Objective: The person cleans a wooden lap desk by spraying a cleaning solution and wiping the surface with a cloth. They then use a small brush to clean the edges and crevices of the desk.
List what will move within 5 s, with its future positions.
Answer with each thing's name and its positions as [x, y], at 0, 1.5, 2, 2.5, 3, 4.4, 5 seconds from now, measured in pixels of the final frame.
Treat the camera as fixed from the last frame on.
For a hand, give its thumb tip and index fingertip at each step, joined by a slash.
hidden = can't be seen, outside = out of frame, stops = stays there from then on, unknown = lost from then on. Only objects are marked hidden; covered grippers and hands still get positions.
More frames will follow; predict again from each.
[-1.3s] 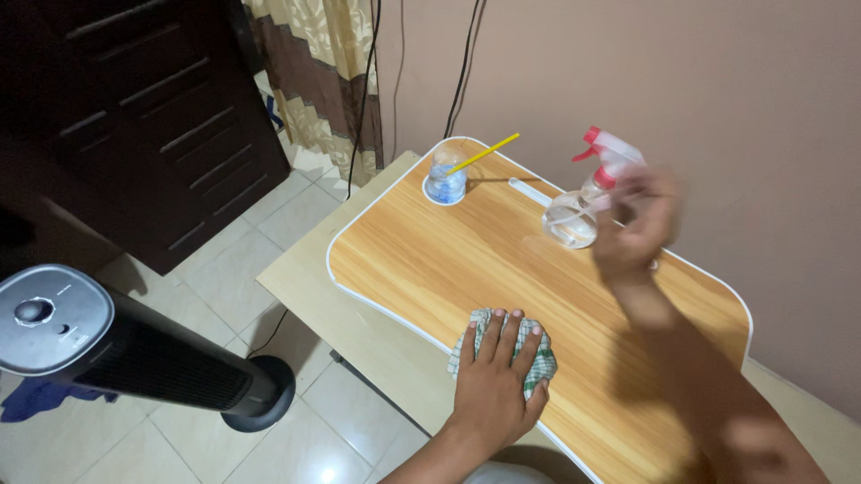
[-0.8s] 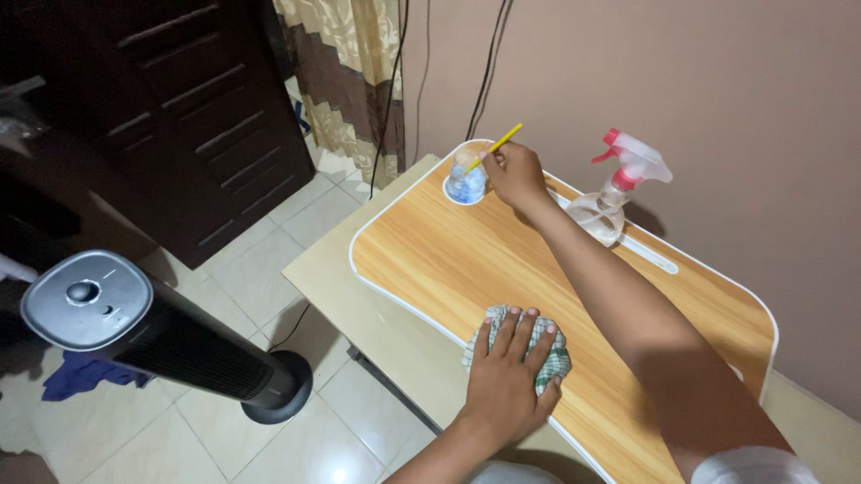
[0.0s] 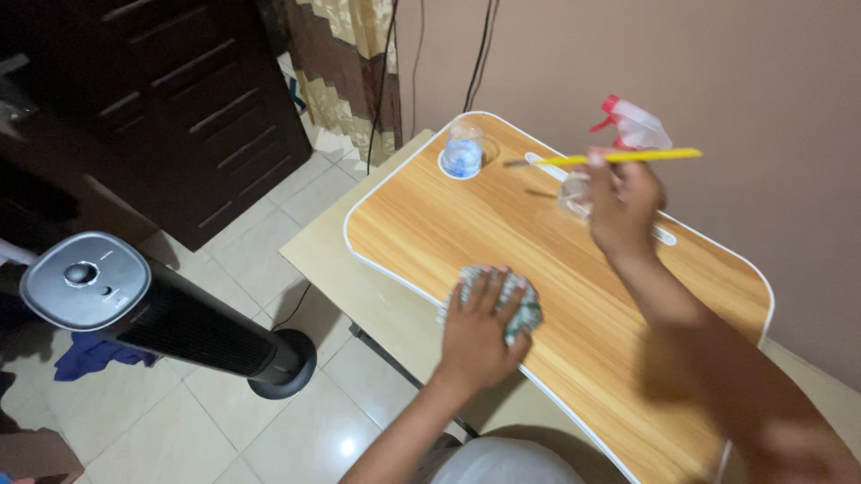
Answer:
yellow paintbrush: [605, 157] [624, 353] [653, 293] [661, 298] [632, 365] [708, 254] [661, 309]
green and white checkered cloth: [495, 301] [463, 278] [465, 278] [466, 277] hidden [467, 278] [466, 279]
left hand: [523, 333]/[519, 284] [490, 300]/[486, 254] stops
right hand: [595, 158]/[590, 160] [609, 354]/[604, 346] [640, 295]/[638, 285] [643, 300]/[639, 294] [615, 365]/[612, 358] [687, 252]/[683, 251] [646, 309]/[642, 305]

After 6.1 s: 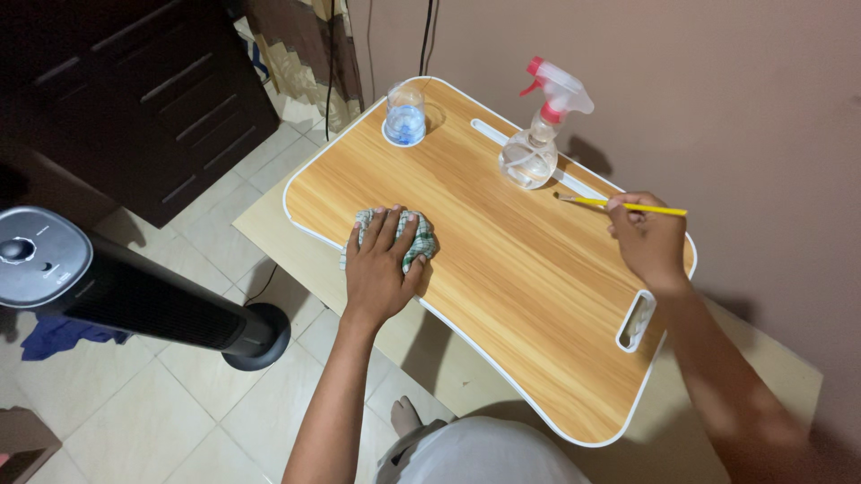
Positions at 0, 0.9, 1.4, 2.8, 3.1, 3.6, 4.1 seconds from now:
yellow paintbrush: [620, 206] [605, 215] [501, 328] [567, 267] [540, 296] [535, 305] [602, 226]
right hand: [611, 210]/[609, 209] [597, 215]/[596, 212] [494, 333]/[496, 325] [558, 274]/[555, 267] [531, 299]/[530, 297] [517, 307]/[511, 305] [582, 223]/[580, 221]

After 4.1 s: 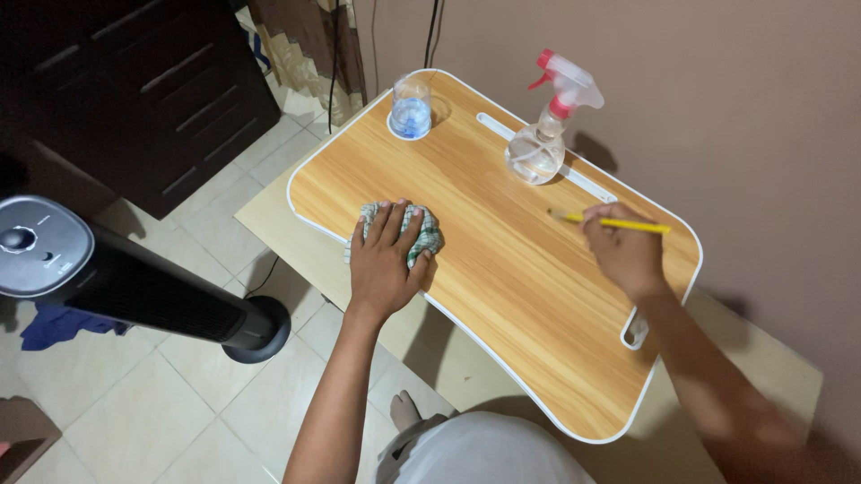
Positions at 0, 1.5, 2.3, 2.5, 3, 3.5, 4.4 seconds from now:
yellow paintbrush: [608, 222] [599, 198] [619, 201] [605, 221] [552, 290] [573, 183] [442, 67]
right hand: [589, 219]/[586, 217] [580, 199]/[576, 197] [601, 198]/[595, 196] [581, 224]/[576, 219] [530, 291]/[528, 288] [549, 185]/[550, 178] [431, 78]/[435, 78]

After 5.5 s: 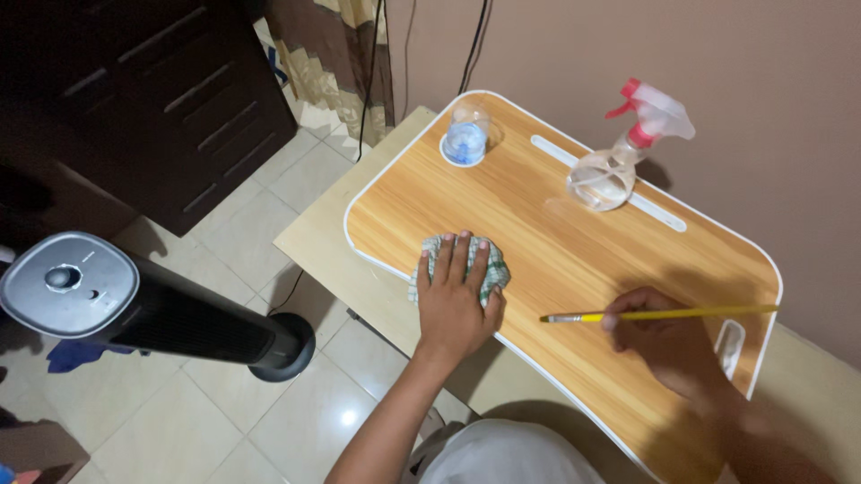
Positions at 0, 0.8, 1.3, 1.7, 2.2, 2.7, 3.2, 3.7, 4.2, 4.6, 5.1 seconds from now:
yellow paintbrush: [657, 315] [695, 281] [657, 339] [672, 310] [645, 350] [662, 334] [698, 373] [672, 400] [668, 321] [686, 270] [655, 320]
green and white checkered cloth: [460, 270] [464, 268] [463, 267] [463, 270] [463, 267] [462, 269] [486, 339] [512, 346] [385, 246] stops
left hand: [494, 291]/[482, 243] [495, 289]/[486, 243] [493, 289]/[485, 243] [494, 287]/[486, 244] [494, 288]/[484, 244] [493, 288]/[485, 244] [513, 358]/[459, 320] [539, 372]/[487, 331] [414, 259]/[372, 228] stops
right hand: [608, 321]/[611, 318] [650, 280]/[646, 268] [613, 341]/[610, 326] [626, 308]/[625, 297] [600, 350]/[596, 338] [618, 329]/[614, 318] [645, 361]/[639, 347] [619, 393]/[613, 381] [619, 319]/[617, 309] [642, 271]/[640, 267] [611, 322]/[607, 311]

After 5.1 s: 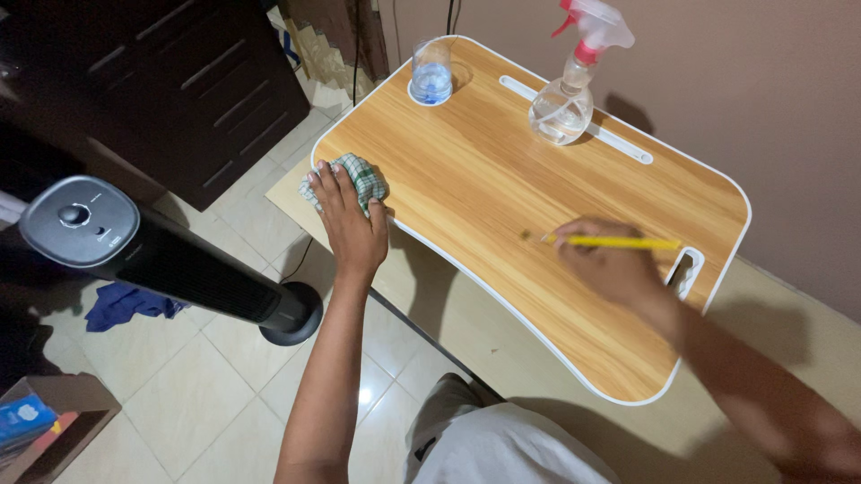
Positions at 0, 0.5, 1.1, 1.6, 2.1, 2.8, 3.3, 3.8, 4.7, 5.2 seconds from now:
yellow paintbrush: [603, 241] [594, 259] [691, 155] [574, 254] [645, 151] [580, 193] [502, 40] [457, 40] [629, 212] [575, 282]
right hand: [559, 245]/[558, 237] [550, 264]/[549, 255] [647, 159]/[645, 158] [536, 266]/[533, 258] [607, 157]/[607, 155] [538, 193]/[531, 184] [472, 49]/[472, 45] [450, 40]/[452, 41] [629, 204]/[628, 209] [576, 287]/[571, 279]

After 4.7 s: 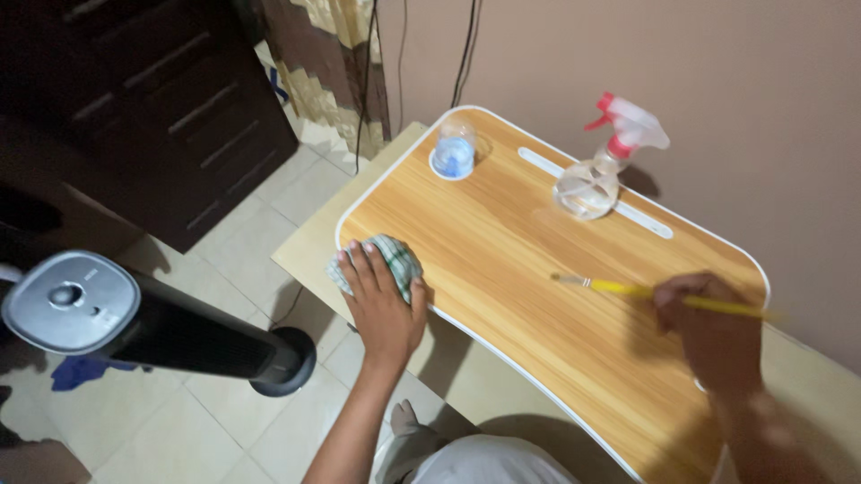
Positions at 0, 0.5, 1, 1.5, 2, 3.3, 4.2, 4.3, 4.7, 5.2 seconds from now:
yellow paintbrush: [662, 297] [611, 368] [639, 349] [660, 344] [665, 355] [662, 323] [644, 326] [660, 329] [643, 299] [658, 283]
right hand: [662, 291]/[660, 293] [613, 375]/[605, 363] [641, 354]/[632, 344] [661, 344]/[653, 339] [665, 350]/[657, 355] [670, 330]/[663, 327] [643, 330]/[637, 321] [663, 334]/[654, 325] [642, 304]/[635, 294] [655, 287]/[648, 277]

